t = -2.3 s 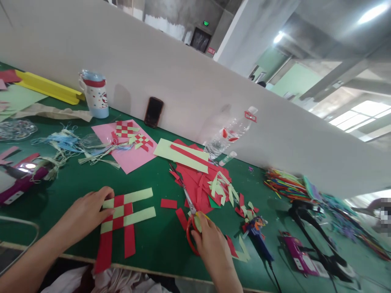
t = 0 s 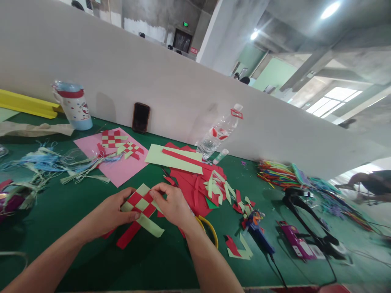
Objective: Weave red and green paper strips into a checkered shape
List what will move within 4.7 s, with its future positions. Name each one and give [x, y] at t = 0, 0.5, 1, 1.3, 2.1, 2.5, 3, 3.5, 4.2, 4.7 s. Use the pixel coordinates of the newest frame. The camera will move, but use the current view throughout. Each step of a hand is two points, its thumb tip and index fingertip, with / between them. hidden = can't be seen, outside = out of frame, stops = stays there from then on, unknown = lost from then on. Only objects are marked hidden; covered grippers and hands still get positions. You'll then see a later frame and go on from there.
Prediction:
red and green woven paper piece: [142, 204] [142, 203] [137, 206] [128, 196] [133, 205] [131, 205] [128, 210] [128, 213] [127, 211] [128, 209]
left hand: [142, 213]/[136, 206] [137, 218]/[138, 207] [139, 202]/[139, 202] [127, 188]/[128, 187] [130, 191]/[134, 185] [129, 191]/[131, 189] [131, 191]/[132, 186] [133, 192]/[132, 196] [135, 199]/[134, 191] [131, 192]/[128, 200]
right hand: [151, 190]/[148, 197] [151, 190]/[148, 196] [152, 188]/[151, 181] [163, 189]/[165, 198] [145, 202]/[148, 197] [150, 193]/[148, 192] [147, 196]/[147, 199] [146, 197]/[145, 196] [146, 194]/[143, 199] [148, 194]/[144, 189]

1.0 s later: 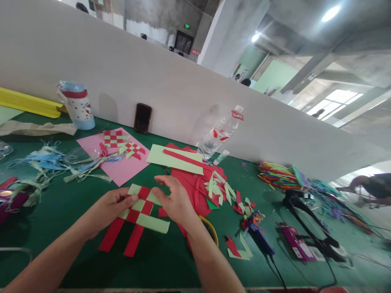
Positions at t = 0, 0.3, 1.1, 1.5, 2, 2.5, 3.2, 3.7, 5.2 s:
red and green woven paper piece: [139, 205] [131, 195] [135, 204] [134, 204] [131, 209] [130, 211] [129, 210] [131, 207] [135, 209]
left hand: [141, 201]/[141, 201] [130, 187]/[130, 186] [133, 190]/[136, 184] [132, 190]/[133, 188] [133, 190]/[134, 185] [135, 191]/[134, 195] [137, 198]/[136, 190] [133, 191]/[131, 199] [138, 200]/[137, 201]
right hand: [154, 187]/[153, 180] [165, 189]/[166, 198] [147, 201]/[150, 196] [152, 192]/[150, 191] [149, 195]/[149, 198] [148, 196]/[147, 195] [148, 194]/[145, 198] [149, 193]/[146, 188] [142, 195]/[139, 196]

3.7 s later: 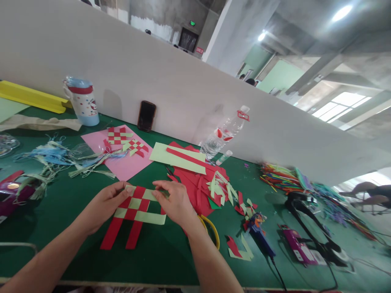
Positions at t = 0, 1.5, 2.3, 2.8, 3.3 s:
red and green woven paper piece: [134, 204] [139, 206] [142, 200] [139, 208] [138, 204]
left hand: [138, 188]/[134, 196] [142, 197]/[141, 198] [124, 199]/[135, 196] [129, 207]/[131, 207] [131, 206]/[133, 200]
right hand: [153, 191]/[149, 186] [146, 193]/[142, 193] [152, 197]/[153, 190] [154, 202]/[149, 205] [154, 201]/[153, 192]

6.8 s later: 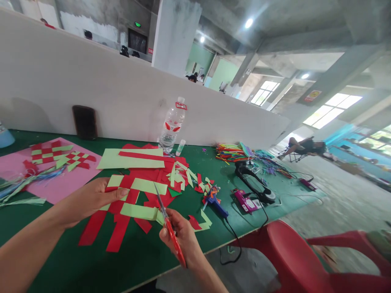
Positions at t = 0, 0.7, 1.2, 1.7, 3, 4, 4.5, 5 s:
red and green woven paper piece: hidden [112, 189] [109, 181] [115, 185] [85, 173] [54, 181] [72, 187] [73, 187]
red and yellow handled scissors: [169, 226] [172, 222] [153, 230] [154, 224] [156, 207] [115, 228] [120, 220] [122, 220]
right hand: [157, 227]/[156, 214] [159, 233]/[162, 214] [142, 257]/[146, 228] [148, 245]/[149, 225] [147, 217]/[152, 203] [103, 248]/[110, 225] [111, 233]/[117, 219] [111, 230]/[119, 218]

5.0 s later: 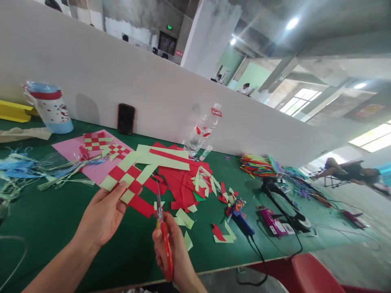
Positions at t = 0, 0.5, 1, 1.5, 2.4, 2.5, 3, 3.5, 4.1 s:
red and green woven paper piece: [127, 180] [111, 163] [137, 172] [148, 179] [149, 179] [149, 179] [132, 165] [111, 166] [127, 176]
red and yellow handled scissors: [161, 217] [172, 224] [165, 230] [162, 230] [162, 228] [162, 227] [166, 225] [171, 213] [172, 212]
left hand: [133, 181]/[130, 178] [115, 166]/[113, 154] [138, 171]/[141, 168] [151, 178]/[154, 174] [152, 178]/[155, 176] [153, 177]/[156, 177] [133, 165]/[137, 161] [111, 164]/[112, 157] [126, 176]/[129, 169]
right hand: [156, 226]/[154, 214] [166, 243]/[165, 226] [162, 263]/[160, 226] [159, 268]/[157, 230] [160, 262]/[159, 235] [161, 260]/[159, 235] [168, 251]/[164, 223] [182, 230]/[174, 209] [123, 210]/[117, 218]

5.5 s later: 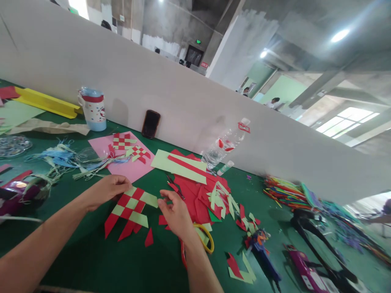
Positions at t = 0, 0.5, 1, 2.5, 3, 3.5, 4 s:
red and green woven paper piece: [131, 203] [127, 198] [123, 193] [129, 206] [126, 207] stops
clear pack of googly eyes: [13, 146] [13, 146] [13, 146] [13, 146] [13, 146] [9, 145] [30, 144]
right hand: [159, 199]/[158, 192] [115, 259]/[121, 230] [150, 239]/[151, 218] [155, 219]/[146, 209] [59, 158]/[50, 156] [23, 142]/[19, 143] [30, 149]/[35, 153]

